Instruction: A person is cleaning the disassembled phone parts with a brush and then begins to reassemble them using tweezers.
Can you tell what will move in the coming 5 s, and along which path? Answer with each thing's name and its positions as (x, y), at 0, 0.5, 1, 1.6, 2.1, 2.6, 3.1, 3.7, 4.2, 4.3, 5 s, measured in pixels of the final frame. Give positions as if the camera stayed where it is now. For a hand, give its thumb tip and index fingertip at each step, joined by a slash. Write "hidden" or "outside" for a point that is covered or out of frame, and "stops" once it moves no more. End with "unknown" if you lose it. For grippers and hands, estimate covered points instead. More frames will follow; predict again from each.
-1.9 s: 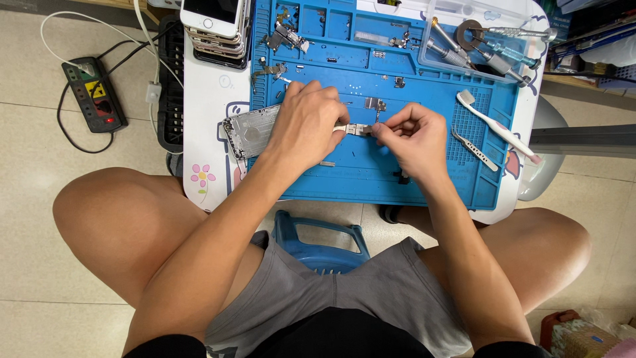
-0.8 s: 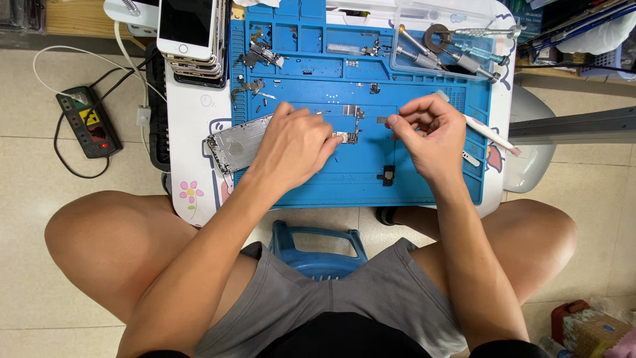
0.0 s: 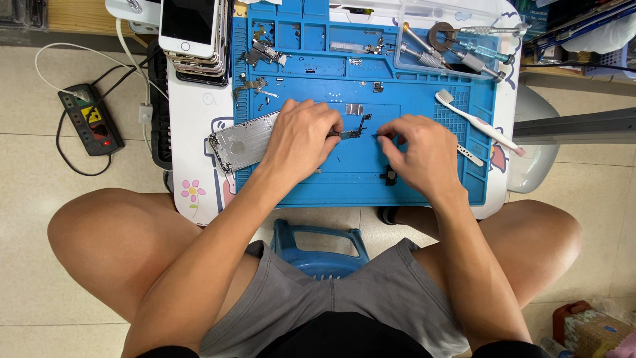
small flat metal blade: (379, 136) (377, 139) (363, 134) (356, 129) stops
left hand: (334, 141)/(335, 135) (345, 133)/(346, 139) (339, 133)/(340, 134) stops
right hand: (386, 137)/(383, 136) (387, 141)/(386, 141) (368, 138)/(366, 139) (365, 135)/(359, 131) stops

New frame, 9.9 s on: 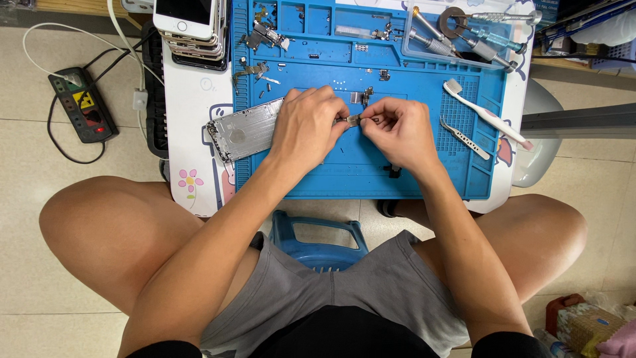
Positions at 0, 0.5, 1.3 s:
small flat metal blade: (361, 118) (373, 121) (391, 140)
right hand: (368, 123)/(363, 120) (381, 126)/(374, 121) (399, 141)/(392, 142)

